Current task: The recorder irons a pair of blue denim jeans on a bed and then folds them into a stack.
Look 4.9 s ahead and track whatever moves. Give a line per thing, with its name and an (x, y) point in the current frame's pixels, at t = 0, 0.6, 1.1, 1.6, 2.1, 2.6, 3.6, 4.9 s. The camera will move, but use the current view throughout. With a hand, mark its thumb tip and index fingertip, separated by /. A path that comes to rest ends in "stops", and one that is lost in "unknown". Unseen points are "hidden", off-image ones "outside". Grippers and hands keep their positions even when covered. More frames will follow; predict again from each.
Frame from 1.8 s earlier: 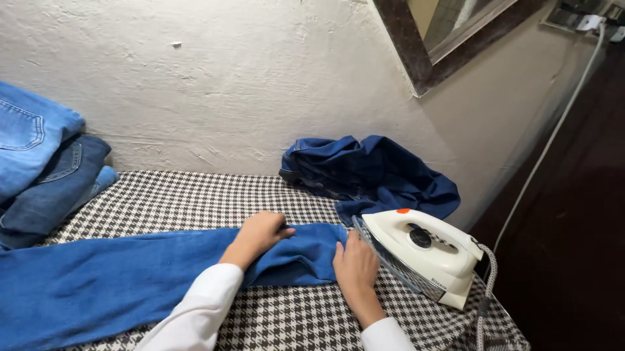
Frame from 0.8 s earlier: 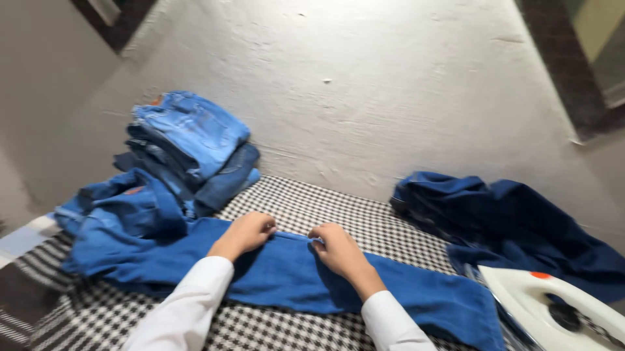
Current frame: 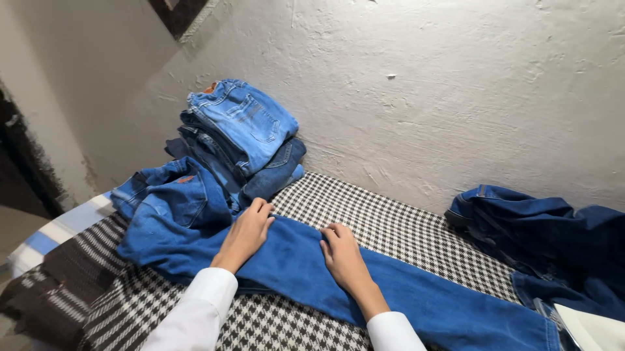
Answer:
blue denim jeans: (288, 261) (275, 254) (239, 257) (262, 260) (297, 277) (291, 249) (313, 252) (300, 263)
left hand: (273, 219)/(271, 212) (246, 290)/(247, 270) (185, 273)/(201, 260) (240, 227)/(251, 226) (289, 228)/(280, 228) (286, 207)/(267, 211) (481, 297)/(475, 266) (450, 316)/(450, 278)
right hand: (321, 242)/(322, 230) (296, 269)/(298, 261) (272, 289)/(259, 268) (254, 312)/(248, 300) (379, 271)/(389, 263) (398, 243)/(410, 256) (503, 310)/(526, 319) outside/(497, 326)

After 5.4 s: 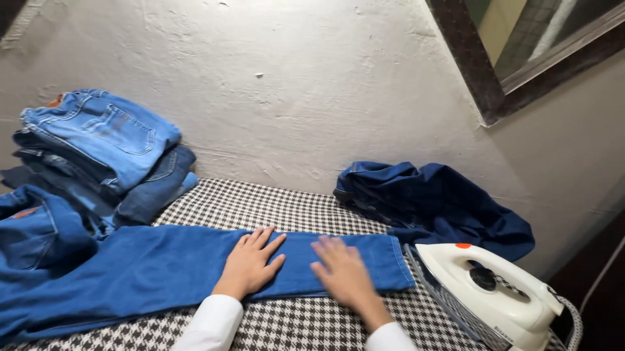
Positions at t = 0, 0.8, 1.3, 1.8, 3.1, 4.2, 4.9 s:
blue denim jeans: (171, 268) (276, 254) (272, 252) (198, 262) (143, 268) (163, 286) (128, 261)
white electric iron: (485, 292) (481, 296) (484, 282) (383, 255) (318, 244) (219, 263) (176, 257)
left hand: (283, 256)/(282, 233) (453, 264)/(455, 232) (397, 253)/(393, 224) (319, 238)/(312, 217) (254, 243)/(257, 226) (145, 251)/(139, 231) (99, 259)/(96, 234)
right hand: (311, 267)/(311, 243) (479, 267)/(482, 256) (494, 261)/(503, 256) (390, 232)/(394, 227) (329, 220)/(326, 212) (227, 245)/(228, 232) (194, 236)/(193, 228)

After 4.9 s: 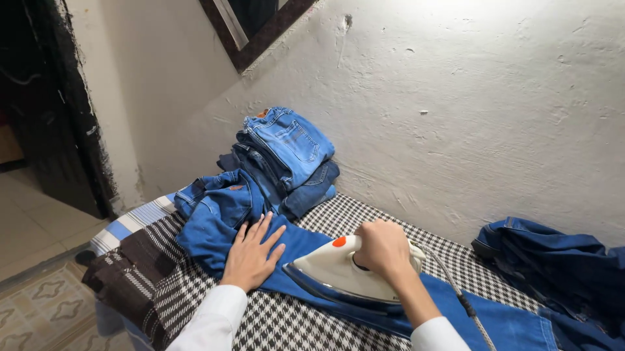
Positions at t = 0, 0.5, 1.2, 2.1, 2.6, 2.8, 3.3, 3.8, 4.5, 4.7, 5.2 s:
blue denim jeans: (288, 253) (298, 267) (297, 273) (292, 270) (282, 270) (291, 270) (281, 253) (290, 270) (294, 266) (292, 268) (307, 274)
white electric iron: (350, 273) (343, 240) (344, 245) (341, 246) (344, 261) (343, 237) (336, 283) (341, 241) (345, 235) (346, 237) (502, 350)
left hand: (283, 248)/(283, 226) (283, 249)/(288, 221) (278, 246)/(279, 219) (275, 245)/(276, 225) (272, 242)/(275, 226) (270, 243)/(272, 227) (268, 244)/(273, 230) (270, 243)/(275, 229) (274, 240)/(279, 224) (271, 243)/(276, 226) (442, 288)/(442, 262)
right hand: (361, 256)/(360, 249) (351, 224)/(355, 218) (350, 223)/(353, 216) (350, 225)/(350, 219) (348, 247)/(351, 237) (345, 221)/(351, 214) (348, 264)/(345, 256) (344, 224)/(349, 216) (351, 220)/(357, 212) (353, 223)/(356, 215) (513, 325)/(506, 316)

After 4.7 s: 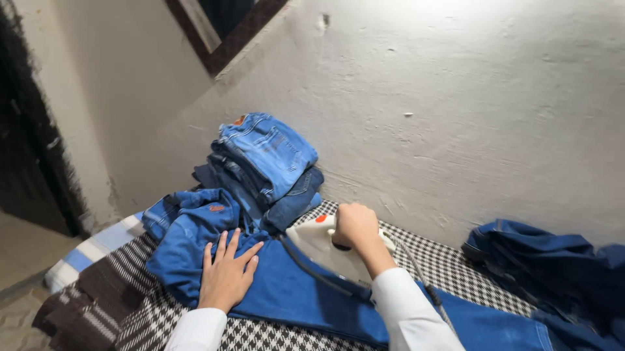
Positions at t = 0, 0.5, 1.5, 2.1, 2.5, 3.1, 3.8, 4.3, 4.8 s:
blue denim jeans: (278, 288) (293, 295) (314, 292) (292, 287) (286, 293) (263, 283) (261, 284) (258, 280) (256, 286)
white electric iron: (334, 252) outside outside outside outside outside outside (420, 292) outside
left hand: (255, 261)/(260, 243) (436, 303)/(435, 274) (439, 316)/(445, 298) (418, 296)/(416, 278) (402, 306)/(407, 283) (354, 298)/(364, 281) (340, 293)/(349, 275) (331, 285)/(337, 266) (329, 285)/(336, 267)
right hand: (342, 235)/(344, 227) (511, 340)/(503, 330) outside (543, 328)/(537, 314) (523, 342)/(516, 327) (459, 325)/(452, 313) (467, 343)/(459, 330) (415, 262)/(422, 252) (433, 319)/(431, 313)

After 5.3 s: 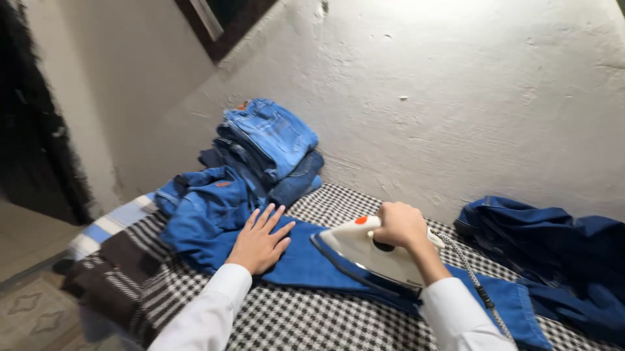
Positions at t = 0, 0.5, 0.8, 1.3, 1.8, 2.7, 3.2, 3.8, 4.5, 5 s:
blue denim jeans: (293, 258) (287, 257) (252, 241) (365, 259) (392, 272) (276, 251) (286, 250) (319, 231) (365, 269) (363, 282)
white electric iron: (376, 255) (339, 230) (380, 269) outside outside outside stops
left hand: (287, 241)/(292, 222) (272, 239)/(274, 219) (314, 243)/(318, 219) (531, 329)/(527, 295) outside/(584, 329) (296, 223)/(303, 212) (316, 226)/(312, 220) (427, 227)/(423, 219) (531, 299)/(541, 289) (332, 212)/(333, 196)
right hand: (379, 233)/(382, 221) (339, 213)/(343, 203) (382, 247)/(384, 237) outside outside (288, 264)/(287, 244) (301, 271)/(299, 256) (418, 304)/(425, 290) outside (371, 242)/(371, 238)

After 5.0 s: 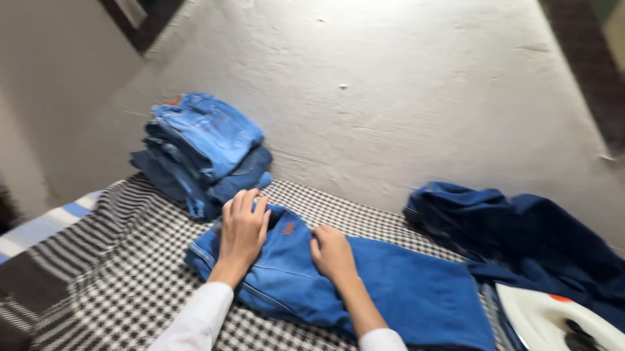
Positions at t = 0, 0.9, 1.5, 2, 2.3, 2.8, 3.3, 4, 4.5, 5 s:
blue denim jeans: (308, 283) (329, 278) (314, 283) (335, 278) (325, 293) (323, 280) (344, 283) (393, 281) (344, 281) (310, 282)
white electric iron: (561, 322) (561, 322) (561, 322) (561, 322) (561, 322) (561, 322) (561, 322) outside outside (479, 278)
left hand: (267, 214)/(266, 197) (223, 221)/(202, 227) (224, 215)/(206, 218) (218, 217)/(211, 222) (342, 250)/(342, 244) (428, 305)/(430, 278) (459, 292)/(456, 261) (538, 340)/(538, 295) (433, 286)/(432, 262) (402, 271)/(400, 243)
right hand: (314, 240)/(314, 236) (249, 321)/(271, 307) (276, 231)/(278, 226) (265, 260)/(274, 232) (313, 288)/(321, 257) (446, 302)/(456, 277) (477, 309)/(485, 272) (601, 346)/(612, 348) (597, 313)/(612, 305) (476, 244)/(477, 242)

